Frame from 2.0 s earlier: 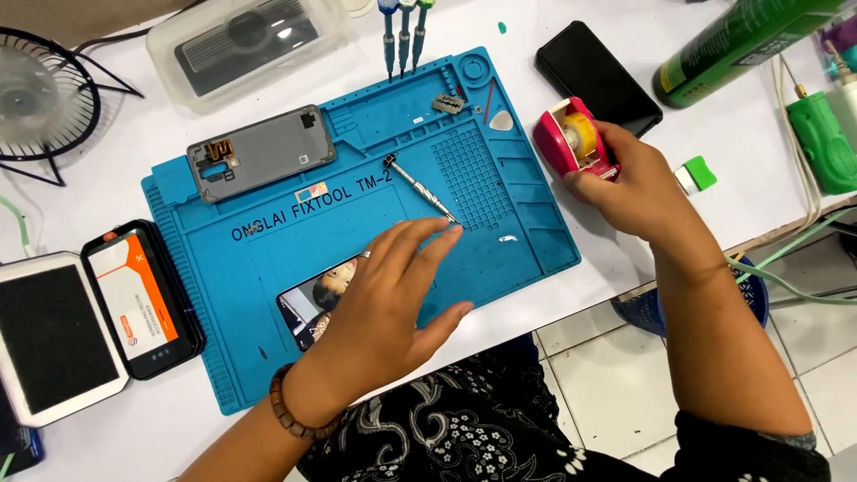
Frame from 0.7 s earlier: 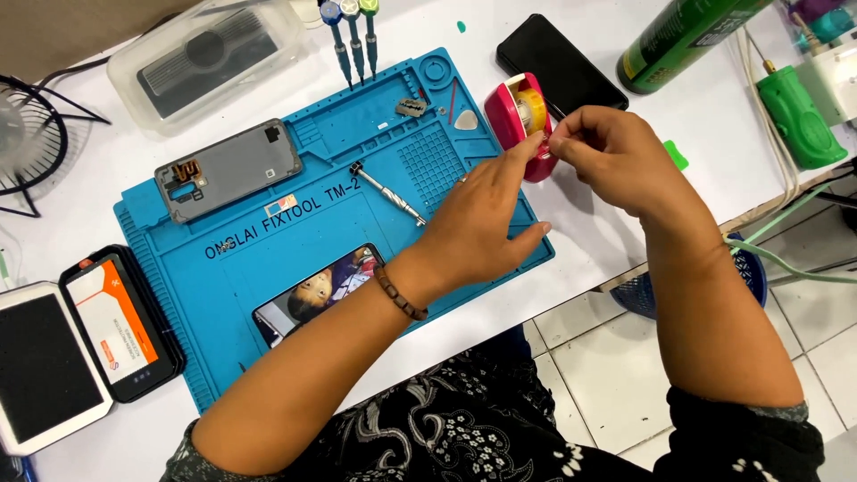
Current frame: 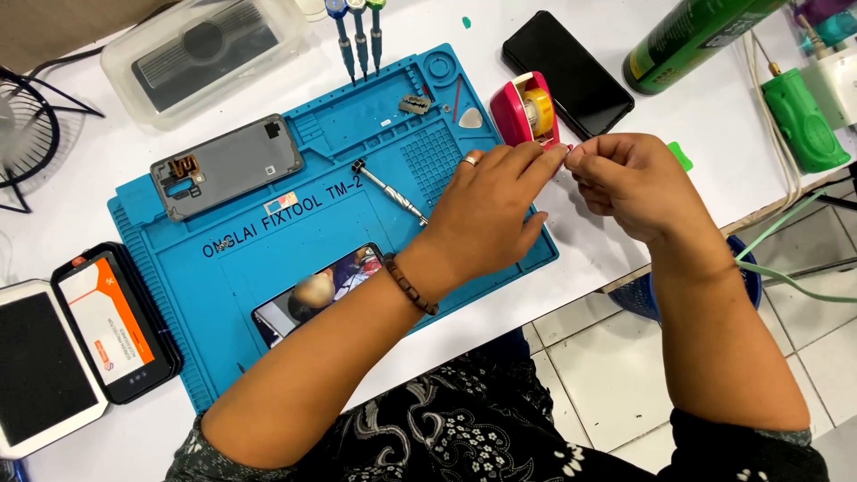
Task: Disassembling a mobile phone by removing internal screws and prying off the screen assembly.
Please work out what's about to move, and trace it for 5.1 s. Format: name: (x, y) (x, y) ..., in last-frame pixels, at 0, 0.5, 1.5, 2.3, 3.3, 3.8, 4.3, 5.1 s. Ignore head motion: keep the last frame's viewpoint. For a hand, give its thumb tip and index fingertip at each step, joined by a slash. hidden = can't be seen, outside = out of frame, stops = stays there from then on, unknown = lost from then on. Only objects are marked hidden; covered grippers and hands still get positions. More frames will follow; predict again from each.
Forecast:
smartphone without back cover: (317, 296) (317, 296) (329, 301) (292, 290) (257, 242) stops
left hand: (534, 213)/(560, 149) (535, 189)/(560, 159) (314, 344)/(323, 273) (278, 352)/(295, 240) (270, 278)/(219, 200) (279, 280)/(214, 205) (282, 281)/(214, 209) (286, 284)/(210, 213)
right hand: (573, 169)/(570, 176) (557, 171)/(555, 177) (386, 316)/(351, 245) (291, 285)/(243, 161) (284, 270)/(281, 275) (283, 274)/(280, 276) (290, 276)/(287, 273) (291, 273)/(294, 269)

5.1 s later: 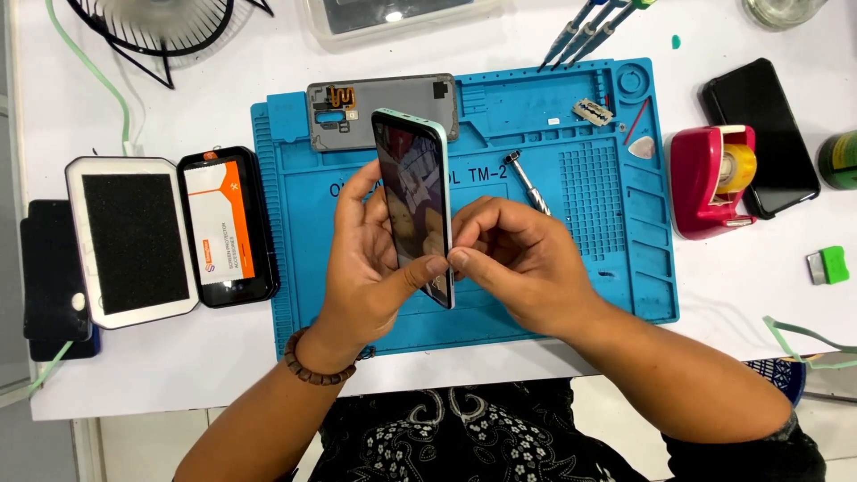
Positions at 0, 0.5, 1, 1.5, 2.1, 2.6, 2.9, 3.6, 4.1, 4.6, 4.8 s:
smartphone without back cover: (414, 206) (417, 208) (408, 208) (414, 213) (401, 204) (399, 204) (390, 204) (447, 227) (446, 242) (448, 233) (442, 231)
left hand: (444, 261)/(383, 161) (446, 267)/(381, 167) (432, 257)/(379, 163) (438, 260)/(392, 164) (409, 243)/(386, 164) (409, 236)/(379, 162) (405, 233)/(360, 159) (422, 248)/(371, 205) (409, 253)/(401, 242) (420, 273)/(283, 176) (410, 283)/(298, 164)
right hand: (450, 251)/(454, 249) (458, 247)/(457, 231) (443, 263)/(444, 232) (446, 259)/(446, 232) (427, 295)/(421, 224) (424, 301)/(418, 219) (436, 296)/(423, 234) (492, 223)/(492, 201) (497, 229)/(478, 231) (512, 253)/(505, 242) (518, 250)/(502, 244)

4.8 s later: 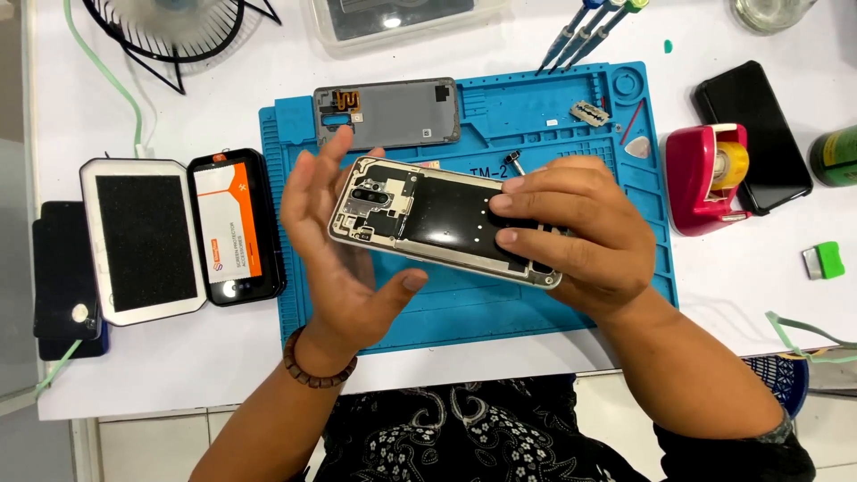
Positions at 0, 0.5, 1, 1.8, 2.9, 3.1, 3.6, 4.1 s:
smartphone without back cover: (446, 222) (447, 223) (487, 306) (453, 262) (450, 253) stops
left hand: (415, 273)/(309, 159) (407, 259)/(343, 162) (449, 311)/(470, 241) (465, 283)/(459, 227) (464, 276)/(455, 216) (464, 276)/(456, 215) (460, 273)/(452, 209) (458, 268)/(449, 207)
right hand: (519, 240)/(503, 235) (506, 244)/(501, 235) (571, 279)/(512, 289) (738, 205)/(738, 217) (743, 220)/(733, 230) (743, 217)/(734, 231) (732, 218)/(725, 233) (734, 216)/(727, 229)

